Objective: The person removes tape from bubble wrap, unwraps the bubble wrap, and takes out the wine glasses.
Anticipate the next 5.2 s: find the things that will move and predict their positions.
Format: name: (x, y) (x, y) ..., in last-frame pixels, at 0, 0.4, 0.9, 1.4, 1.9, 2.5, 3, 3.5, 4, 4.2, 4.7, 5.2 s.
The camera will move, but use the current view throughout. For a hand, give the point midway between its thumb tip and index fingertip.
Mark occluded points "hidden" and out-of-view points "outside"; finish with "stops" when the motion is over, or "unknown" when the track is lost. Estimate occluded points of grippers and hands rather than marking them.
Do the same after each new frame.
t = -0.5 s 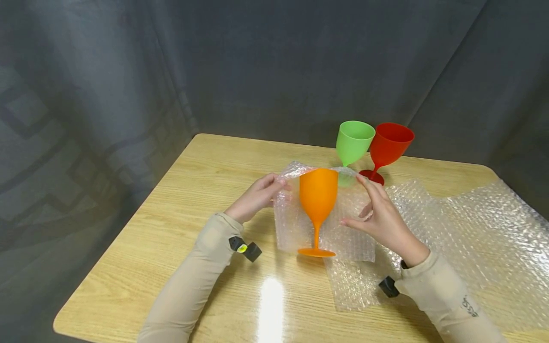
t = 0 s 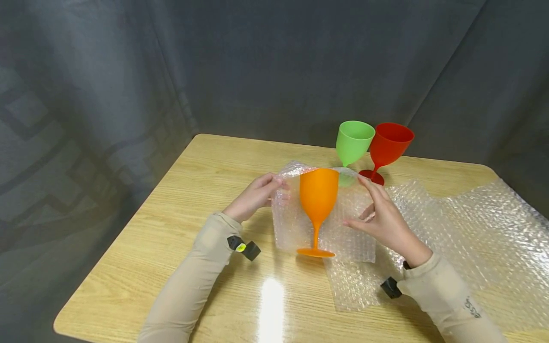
left hand: (287, 184) (286, 185) (284, 189) (282, 192) (282, 194) (278, 193) (276, 191) (277, 190) (273, 193) (270, 194) (268, 196) (265, 202)
right hand: (356, 200) (358, 202) (363, 203) (363, 203) (362, 208) (363, 211) (364, 211) (363, 212) (364, 212) (364, 212) (365, 215) (364, 217)

